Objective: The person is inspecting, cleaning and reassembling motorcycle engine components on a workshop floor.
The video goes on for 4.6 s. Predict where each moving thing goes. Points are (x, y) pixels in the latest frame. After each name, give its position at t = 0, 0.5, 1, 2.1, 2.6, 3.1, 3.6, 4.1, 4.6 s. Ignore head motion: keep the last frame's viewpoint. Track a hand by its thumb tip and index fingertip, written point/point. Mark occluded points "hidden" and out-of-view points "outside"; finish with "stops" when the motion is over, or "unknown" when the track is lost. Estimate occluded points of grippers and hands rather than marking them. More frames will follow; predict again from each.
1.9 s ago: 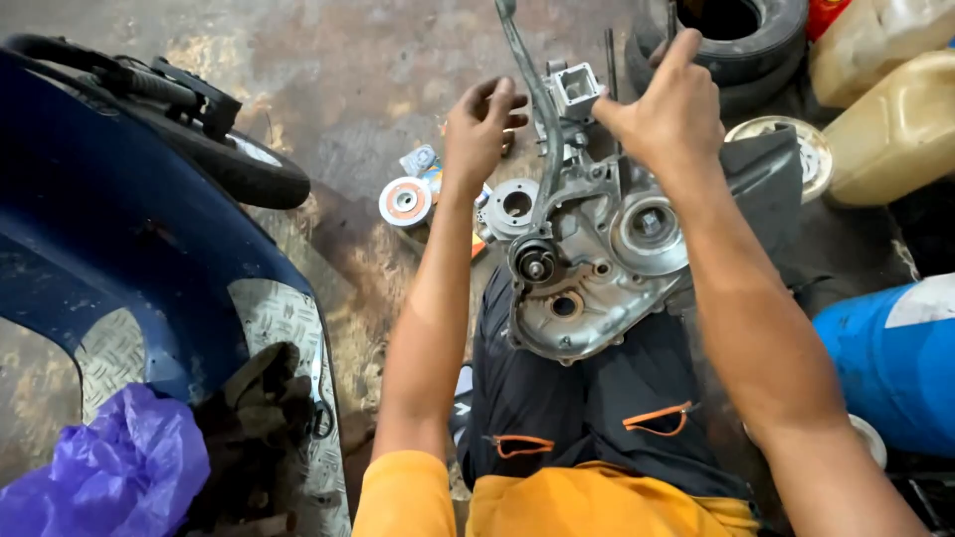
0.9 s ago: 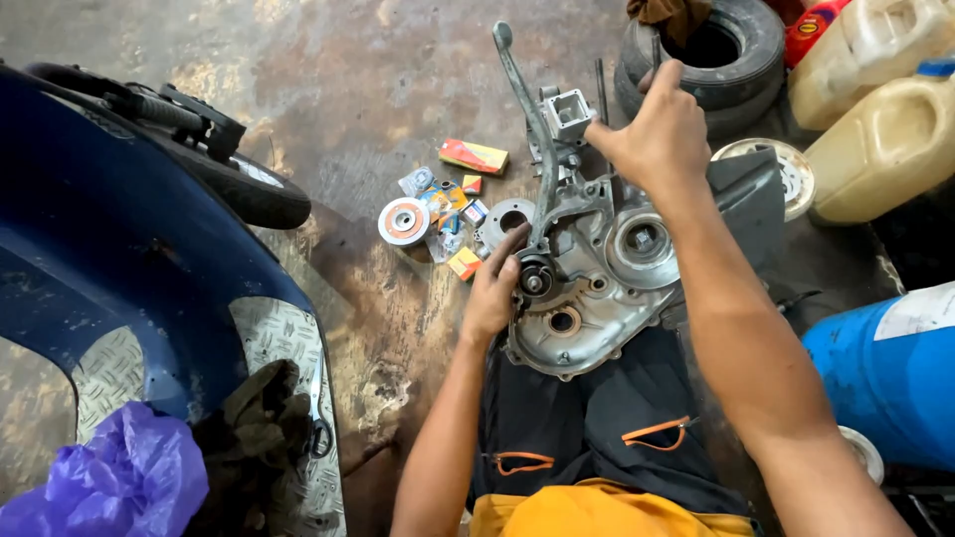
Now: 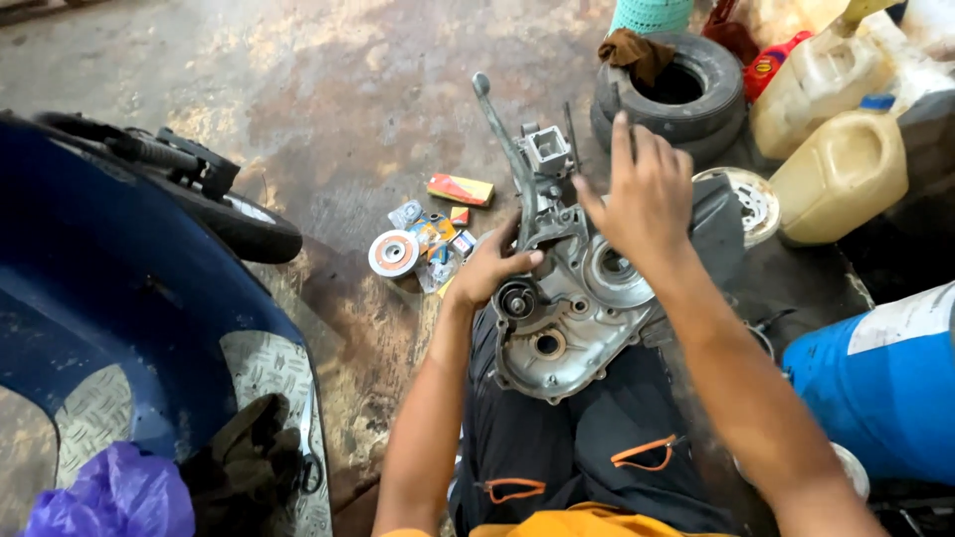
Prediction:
crankcase half with kick-start lever: (609, 279) (617, 279) (608, 260) (601, 267) (594, 270) stops
left hand: (540, 257)/(522, 205) (545, 244)/(528, 205) (506, 267)/(491, 206) (521, 296)/(487, 253) (519, 300)/(489, 266) (514, 295)/(486, 268) (518, 292)/(492, 266) stops
right hand: (581, 181)/(620, 118) (696, 273)/(722, 269) (688, 238)/(732, 197) (677, 217)/(711, 162) (662, 212)/(701, 170) (747, 217)/(718, 194) (706, 253)/(691, 219) (653, 286)/(704, 227) (653, 285)/(701, 231)

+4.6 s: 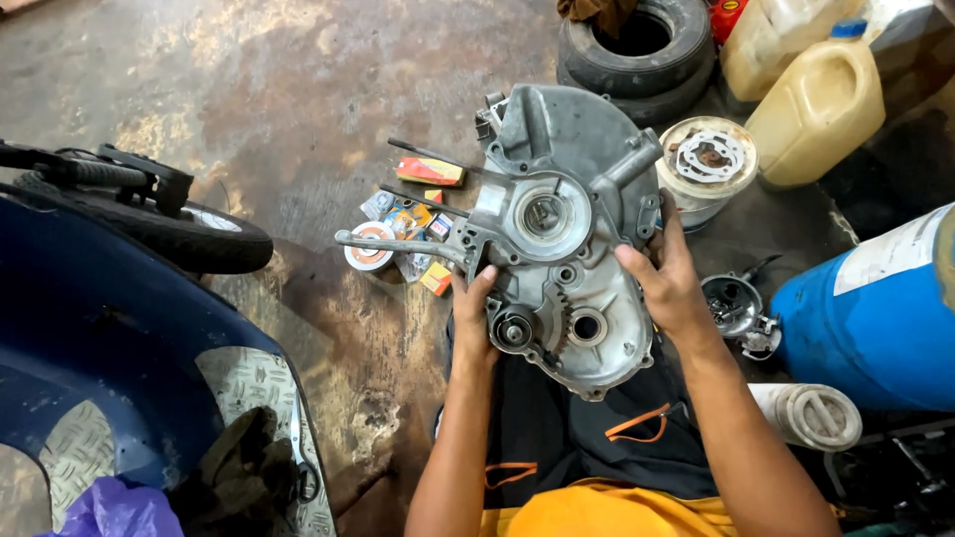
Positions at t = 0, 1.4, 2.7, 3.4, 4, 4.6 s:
crankcase half with kick-start lever: (561, 236) (559, 236) (541, 167) (523, 45) (489, 103) (371, 68)
left hand: (488, 266)/(463, 248) (485, 270)/(456, 251) (468, 237)/(428, 212) (410, 84)/(375, 33) (389, 119)/(406, 115) (335, 109)/(330, 105)
right hand: (622, 250)/(666, 188) (609, 266)/(667, 193) (606, 200)/(661, 85) (628, 61)/outside (554, 102)/(614, 19) (415, 78)/(421, 8)

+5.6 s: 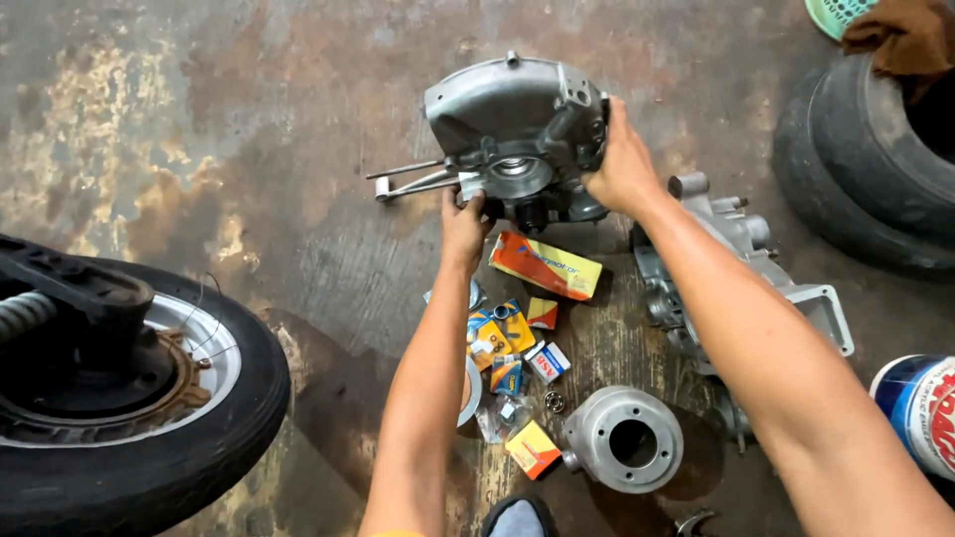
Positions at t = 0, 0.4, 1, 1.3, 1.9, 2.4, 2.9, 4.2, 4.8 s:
crankcase half with kick-start lever: (519, 149) (522, 140) (526, 146) (505, 167) (463, 191) (461, 185) (465, 190) (467, 148) (452, 165)
left hand: (479, 194)/(471, 181) (474, 185)/(465, 177) (483, 177)/(458, 167) (445, 173)/(428, 160) (403, 200)/(396, 175) (395, 195)/(394, 172) (401, 188)/(400, 169) (435, 219)/(433, 228) (436, 224)/(427, 233)
right hand: (592, 170)/(610, 95) (581, 163)/(614, 98) (573, 153)/(591, 121) (542, 187)/(585, 168) (494, 222)/(527, 211) (488, 218)/(523, 207) (492, 223)/(524, 209) (514, 206)/(535, 170) (510, 202)/(504, 173)

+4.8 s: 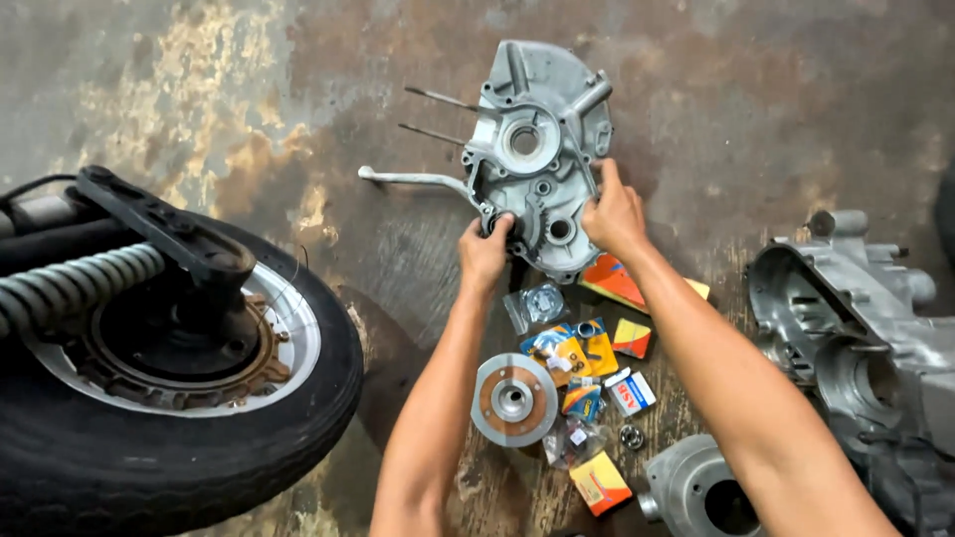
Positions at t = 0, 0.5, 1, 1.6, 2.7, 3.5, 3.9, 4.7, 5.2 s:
crankcase half with kick-start lever: (537, 155) (535, 156) (533, 158) (532, 125) (521, 167) (522, 184) (511, 184) (500, 186) (500, 186)
left hand: (510, 215)/(498, 223) (510, 217)/(489, 222) (507, 218)/(491, 219) (528, 216)/(513, 201) (455, 184)/(433, 176) (461, 201)/(450, 177) (465, 206)/(445, 182) (561, 353)/(540, 330) (662, 464)/(642, 406)
right hand: (594, 203)/(593, 170) (585, 207)/(592, 170) (583, 242)/(602, 211) (621, 204)/(623, 181) (633, 207)/(631, 189) (619, 209)/(632, 171) (617, 219)/(632, 180) (609, 387)/(607, 351) (915, 512)/(899, 494)

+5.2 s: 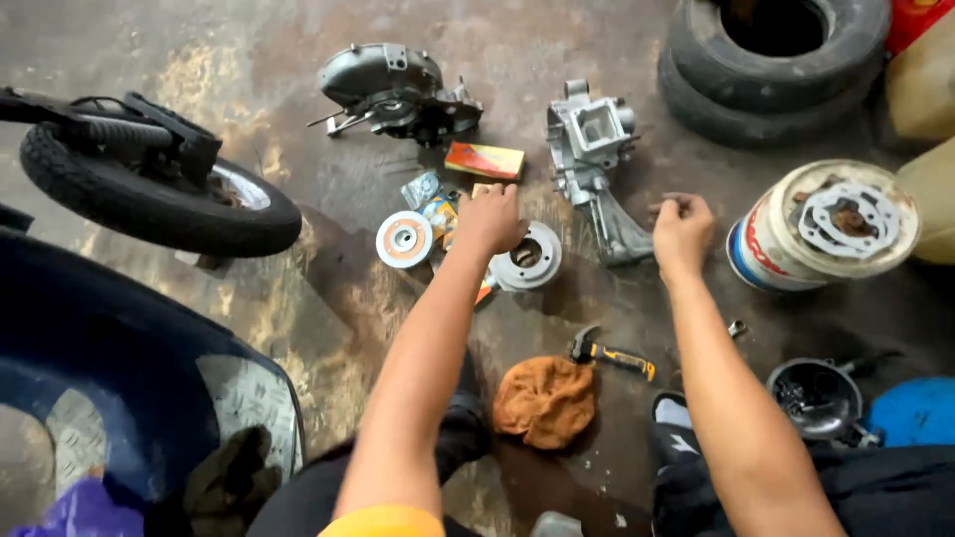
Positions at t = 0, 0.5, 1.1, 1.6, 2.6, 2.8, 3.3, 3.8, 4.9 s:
metal cylinder barrel: (528, 257) (533, 255) (482, 194) (373, 159) (366, 158) (367, 151) (361, 177) stops
orange rag: (545, 400) (545, 400) (545, 400) (545, 400) (545, 400) (545, 400) (545, 400) (553, 383) (597, 321)
small ball bearing: hidden (600, 277) (533, 222) (470, 185) (477, 199) (497, 202) (494, 223) (490, 242) (490, 242)
left hand: (524, 224)/(510, 197) (549, 291)/(517, 215) (516, 230)/(464, 171) (407, 173)/(349, 152) (403, 165)/(342, 153) (397, 154)/(344, 144) (530, 147)/(517, 152) (578, 333)/(549, 326) (579, 263)/(569, 280)
right hand: (669, 206)/(661, 200) (594, 270)/(586, 264) (534, 221)/(525, 216) (469, 192)/(463, 182) (478, 204)/(473, 193) (494, 209)/(491, 202) (619, 205)/(628, 205) (599, 205)/(623, 200) (577, 294)/(574, 294)

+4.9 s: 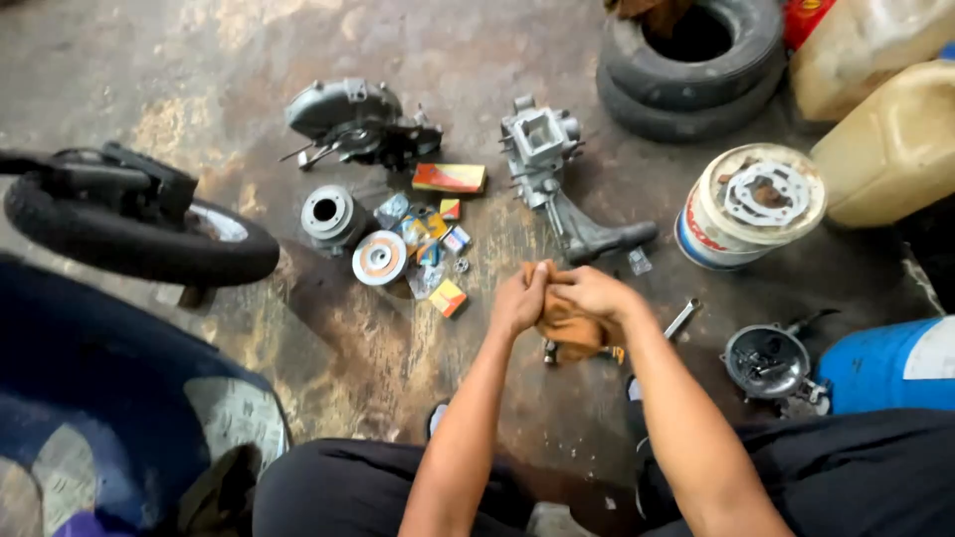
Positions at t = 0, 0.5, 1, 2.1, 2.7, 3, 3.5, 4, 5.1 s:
crankcase half with square intake port: (543, 167) (543, 167) (548, 153) (544, 158) (540, 153) (531, 157) (518, 191) (532, 238) (547, 261)
orange rag: (567, 318) (658, 152) (630, 163) stops
claw hammer with yellow-black handle: (594, 354) (594, 354) (594, 354) (646, 287) (664, 260) stops
left hand: (544, 266)/(539, 284) (513, 168)/(511, 178) (517, 158)/(524, 168) (520, 162)/(524, 163) (514, 161)/(519, 166) (509, 161)/(514, 165) (481, 179)/(486, 182) (503, 227)/(509, 231) (523, 234)/(526, 239)
right hand: (546, 295)/(544, 296) (675, 132)/(682, 137) (577, 151)/(567, 161) (651, 319)/(668, 296) (548, 218)/(555, 224) (535, 231)/(534, 231) (495, 253)/(495, 262) (506, 296)/(505, 304) (495, 301)/(500, 307)

